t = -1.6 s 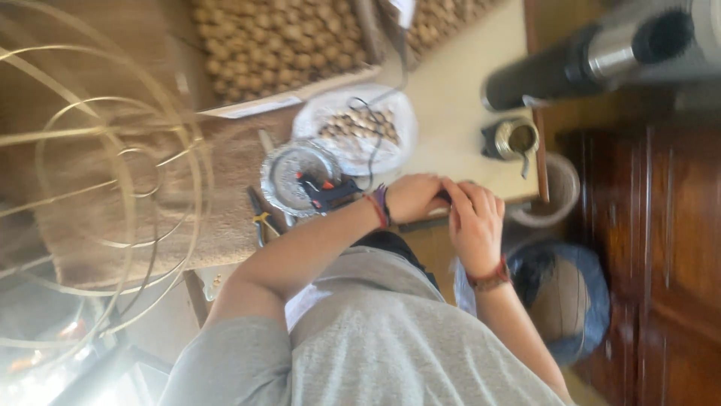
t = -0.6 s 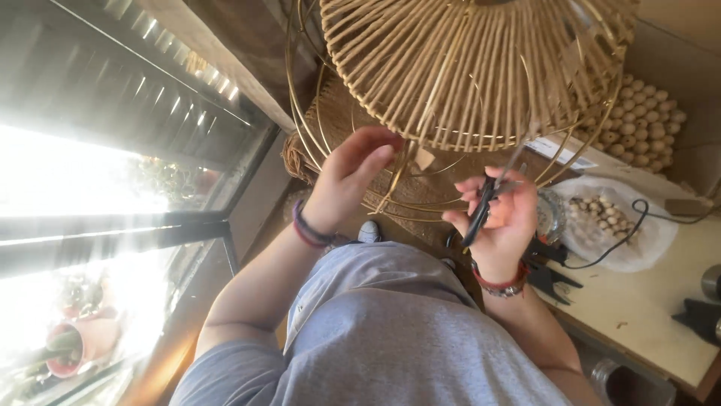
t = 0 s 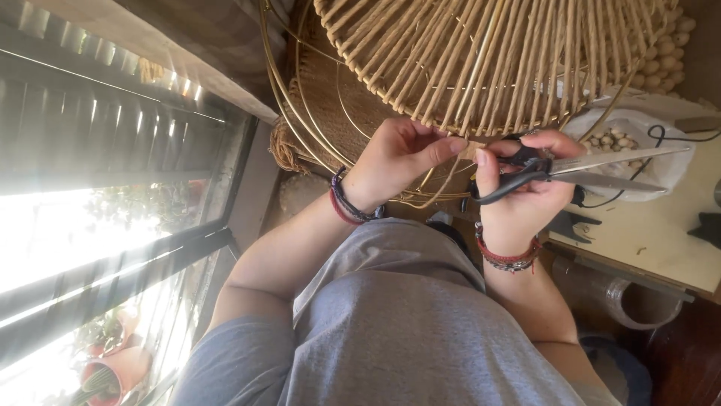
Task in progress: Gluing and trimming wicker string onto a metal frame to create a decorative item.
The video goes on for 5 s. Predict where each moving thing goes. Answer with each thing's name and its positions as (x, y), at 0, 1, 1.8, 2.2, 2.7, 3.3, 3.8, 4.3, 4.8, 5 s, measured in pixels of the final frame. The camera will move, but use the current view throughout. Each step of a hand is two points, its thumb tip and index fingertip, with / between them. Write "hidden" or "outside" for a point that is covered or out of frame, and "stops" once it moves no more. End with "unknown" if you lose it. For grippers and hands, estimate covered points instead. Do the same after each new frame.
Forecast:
black-handled scissors: (549, 169) (511, 195) (468, 200) (470, 201) (474, 198) (478, 190) (543, 202) (533, 218) (562, 192) (478, 193)
black and orange hot glue gun: (570, 194) (570, 194) (570, 194) (570, 194) (570, 194) (570, 194) (570, 194) (570, 194) (570, 194) (549, 186)
left hand: (458, 149)/(454, 147) (475, 148)/(464, 151) (470, 154)/(463, 152) (470, 151)/(464, 149) (466, 153)/(467, 146) (465, 154)/(462, 144) (472, 178)/(466, 162) (516, 233)/(519, 226) (571, 195)/(566, 194) (511, 186)/(508, 185)
right hand: (477, 144)/(528, 138) (471, 194)/(503, 176) (433, 221)/(457, 203) (437, 214)/(467, 199) (439, 223)/(471, 210) (445, 217)/(482, 199) (495, 218)/(522, 200) (522, 232)/(535, 220) (572, 215)/(566, 204) (566, 202)/(571, 184)

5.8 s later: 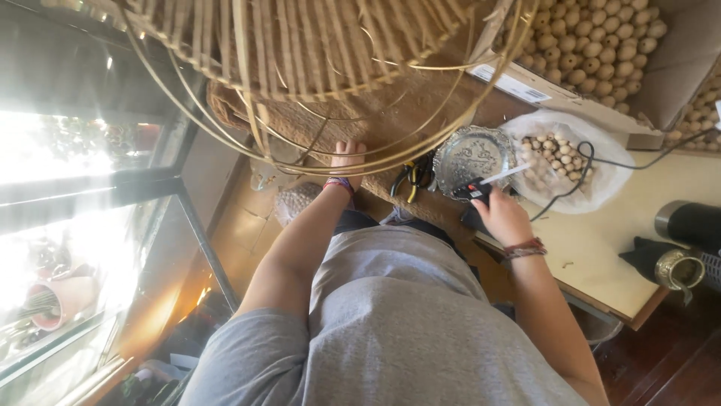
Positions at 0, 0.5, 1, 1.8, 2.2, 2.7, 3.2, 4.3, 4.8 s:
black and orange hot glue gun: (478, 191) (532, 183) (415, 151) (378, 141) (361, 147) (360, 148) (362, 144) (342, 155) (357, 162)
loose end of wicker string: (264, 115) (264, 115) (246, 106) (244, 83) (251, 75) (246, 74) (242, 73) (231, 90) (229, 89)
left hand: (362, 157)/(361, 149) (266, 175)/(266, 174) (229, 134)/(191, 104) (206, 74)/(213, 77) (206, 52)/(223, 62) (200, 50)/(219, 64) (190, 41)/(206, 67) (168, 92)/(207, 77) (164, 89)/(205, 77)
right hand: (469, 202)/(487, 199) (509, 212)/(503, 184) (377, 183)/(381, 161) (341, 166)/(369, 138) (328, 168)/(346, 153) (313, 159)/(340, 154) (317, 160)/(345, 139) (288, 165)/(316, 151) (312, 173)/(350, 149)

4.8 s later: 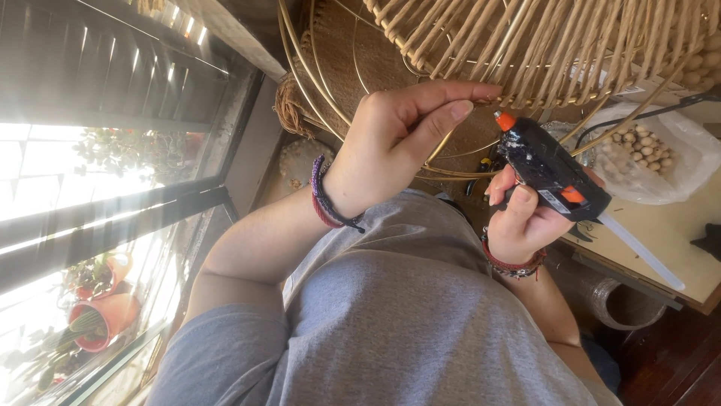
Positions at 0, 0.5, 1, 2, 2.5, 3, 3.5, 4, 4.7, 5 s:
black and orange hot glue gun: (550, 169) (549, 166) (557, 160) (585, 178) (659, 185) (650, 194) (674, 205) (699, 218) (554, 167) (550, 170)
loose end of wicker string: (491, 101) (492, 103) (490, 103) (486, 123) (486, 123) (486, 123) (486, 123) (486, 123) (482, 120) (483, 112)
left hand: (463, 106)/(494, 91) (463, 114)/(492, 90) (463, 117)/(491, 91) (577, 218)/(565, 184) (654, 229)/(645, 215) (666, 242)/(645, 249) (687, 253)/(648, 249) (659, 254)/(622, 238) (490, 144)/(484, 117) (487, 123)/(483, 111)
right hand: (531, 183)/(576, 157) (525, 178)/(515, 177) (532, 178)/(524, 167) (637, 235)/(619, 178) (710, 237)/(720, 228) (691, 225)/(658, 246) (709, 226)/(681, 260) (664, 245)/(648, 180) (531, 186)/(541, 170) (525, 188)/(532, 170)

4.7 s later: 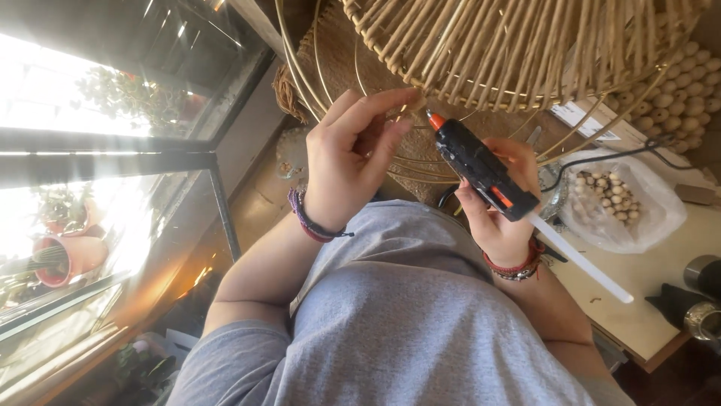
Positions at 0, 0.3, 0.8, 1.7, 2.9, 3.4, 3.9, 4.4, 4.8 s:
black and orange hot glue gun: (484, 169) (481, 170) (471, 159) (479, 157) (479, 158) (487, 165) (486, 161) stops
left hand: (414, 124)/(410, 96) (415, 104)/(413, 92) (408, 107)/(415, 97) (396, 124)/(411, 96) stops
right hand: (462, 184)/(473, 170) (455, 184)/(468, 170) (445, 172)/(460, 159) (455, 170)/(472, 146) (452, 171)/(466, 154) (457, 182)/(489, 156) (458, 174)/(485, 152) (462, 170)/(491, 150) (461, 172)/(493, 150)

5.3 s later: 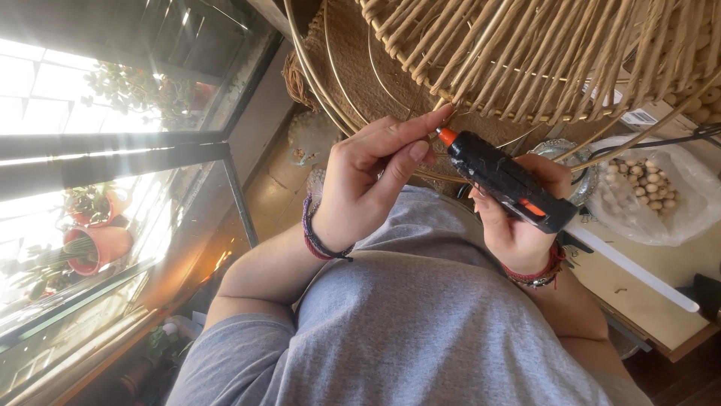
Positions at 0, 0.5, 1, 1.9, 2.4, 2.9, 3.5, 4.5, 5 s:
black and orange hot glue gun: (507, 180) (517, 173) (591, 190) (582, 204) (550, 186) stops
loose end of wicker string: (447, 113) (448, 111) (446, 113) (444, 118) (444, 118) (430, 142) hidden (436, 163) (439, 160)
left hand: (424, 147)/(444, 110) (423, 145)/(442, 110) (423, 145)/(444, 112) (552, 253)/(552, 251) (434, 266)/(426, 256) (444, 126)/(448, 126) (477, 95)/(442, 114) (449, 149)/(469, 134) (470, 146)/(479, 139)
right hand: (484, 194)/(519, 168) (490, 187)/(528, 162) (548, 196)/(593, 167) (570, 214)/(598, 194) (547, 203)/(541, 194) (413, 159)/(410, 165) (417, 172)/(422, 172) (425, 179)/(428, 186) (427, 173)/(429, 180)

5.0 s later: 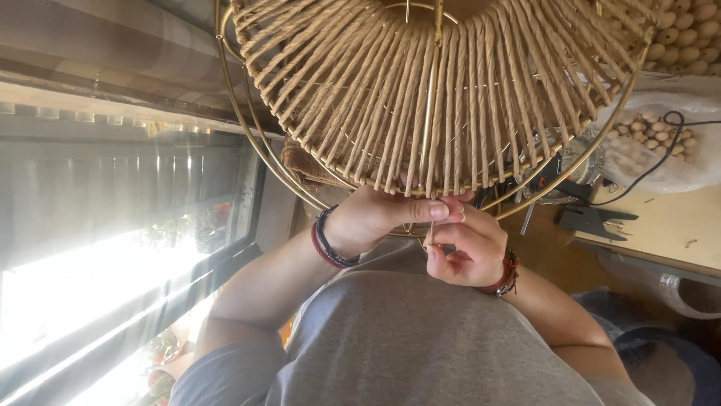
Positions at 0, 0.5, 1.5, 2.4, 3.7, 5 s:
left hand: (449, 215)/(457, 200) (459, 206)/(440, 180) (437, 200)/(445, 195) (453, 220)/(452, 209) (431, 223)/(402, 216) (553, 177)/(512, 141)
right hand: (425, 246)/(431, 245) (428, 245)/(436, 244) (422, 240)/(431, 240) (436, 244)/(441, 243) (425, 234)/(427, 237) (600, 240)/(607, 210)

